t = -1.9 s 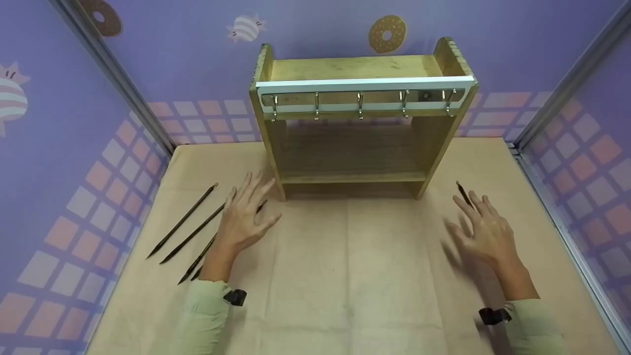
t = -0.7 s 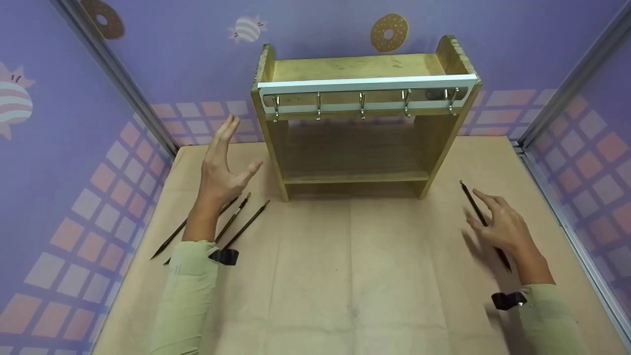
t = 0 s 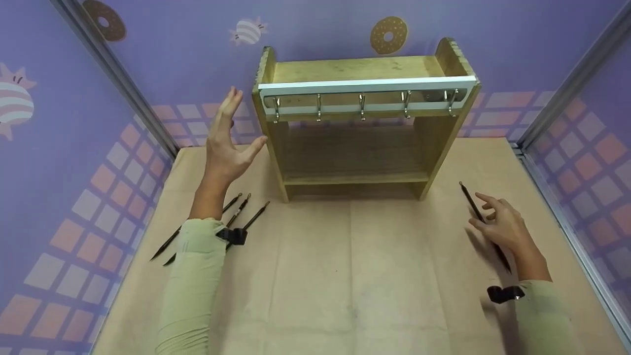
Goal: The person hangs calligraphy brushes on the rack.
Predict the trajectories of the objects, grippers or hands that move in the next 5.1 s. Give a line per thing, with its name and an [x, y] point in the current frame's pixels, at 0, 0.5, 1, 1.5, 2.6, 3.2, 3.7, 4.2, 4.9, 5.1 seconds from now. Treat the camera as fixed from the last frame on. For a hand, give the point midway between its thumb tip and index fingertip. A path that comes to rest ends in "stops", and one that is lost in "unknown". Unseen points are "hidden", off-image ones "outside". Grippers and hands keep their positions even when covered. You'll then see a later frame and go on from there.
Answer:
dark calligraphy brush with loop: [485, 227] [485, 227] [488, 228] [486, 226] [490, 213] [490, 203] [485, 197] [476, 193] [473, 186] [473, 183]
left hand: [251, 113] [261, 102] [266, 100] stops
right hand: [468, 203] [469, 205] [475, 208] [474, 210] [478, 198] [481, 185] [478, 179] [471, 176] [472, 170] [471, 167]

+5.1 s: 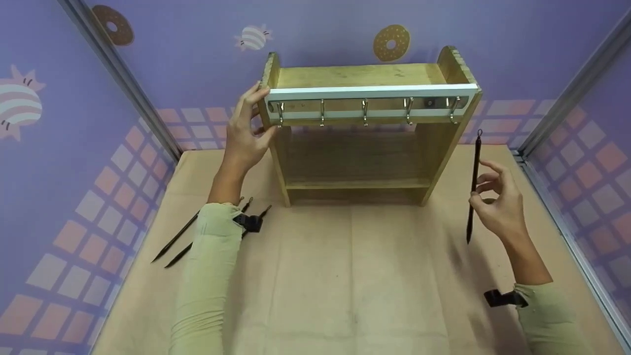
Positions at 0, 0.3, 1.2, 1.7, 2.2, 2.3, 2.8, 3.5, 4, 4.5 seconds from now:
dark calligraphy brush with loop: [474, 189] [471, 184] [460, 179] [454, 181] [450, 180] [450, 179] [443, 175] [437, 165] stops
right hand: [472, 174] [470, 169] [459, 164] [453, 167] [449, 165] [448, 165] [441, 168] [429, 174] [430, 173] [460, 151]

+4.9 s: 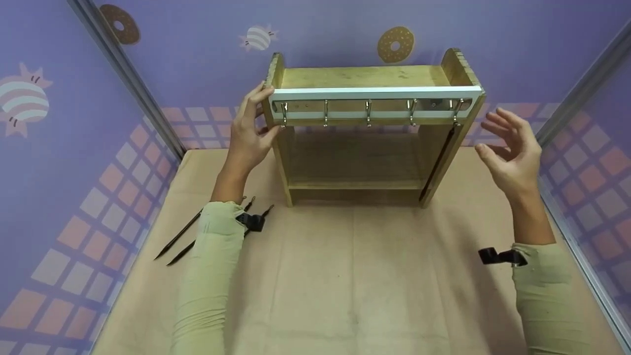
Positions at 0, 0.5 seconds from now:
right hand: [482, 125] [474, 106]

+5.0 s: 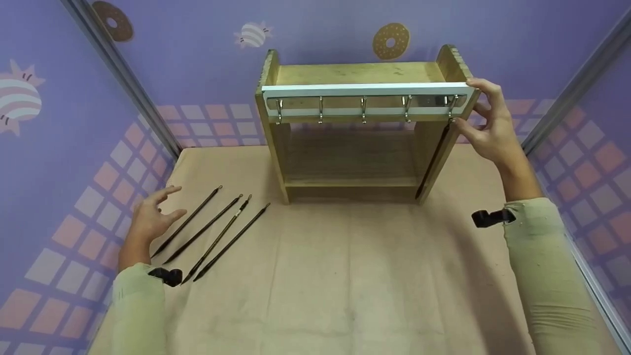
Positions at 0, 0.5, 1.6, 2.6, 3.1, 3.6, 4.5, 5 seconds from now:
dark brown calligraphy brush: [186, 222] [186, 222] [190, 224] [191, 226] [187, 221] [196, 213] [224, 207] [240, 203]
left hand: [180, 195] [180, 216] [189, 220] [190, 221] [188, 215] [197, 207] [222, 202] [240, 196]

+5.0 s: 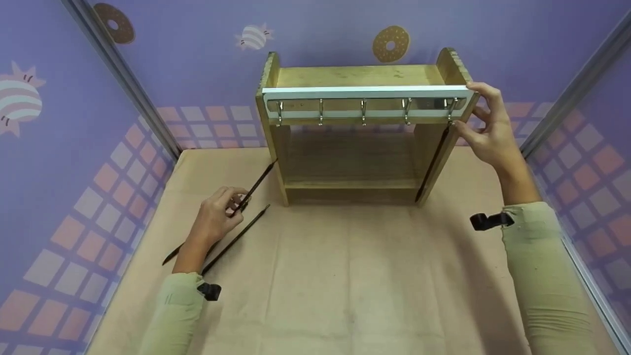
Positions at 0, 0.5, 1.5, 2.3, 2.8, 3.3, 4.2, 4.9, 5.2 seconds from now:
dark brown calligraphy brush: [240, 205] [254, 200] [275, 177] [275, 176] [271, 175] [273, 174] [274, 174] [277, 173] [281, 170]
left hand: [240, 198] [253, 193] [270, 183] [272, 181] [269, 179] [270, 179] [271, 178] [274, 179] [278, 177]

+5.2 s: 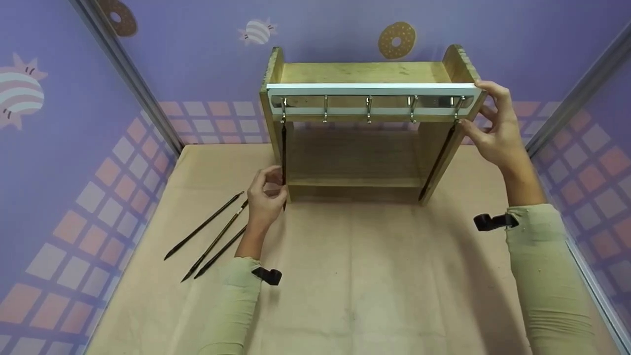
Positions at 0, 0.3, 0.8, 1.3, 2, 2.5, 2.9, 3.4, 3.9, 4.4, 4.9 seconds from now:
left hand: [281, 174] [283, 172] [286, 172] [280, 175] [248, 179] [236, 184] [220, 195] [206, 205] [205, 214] stops

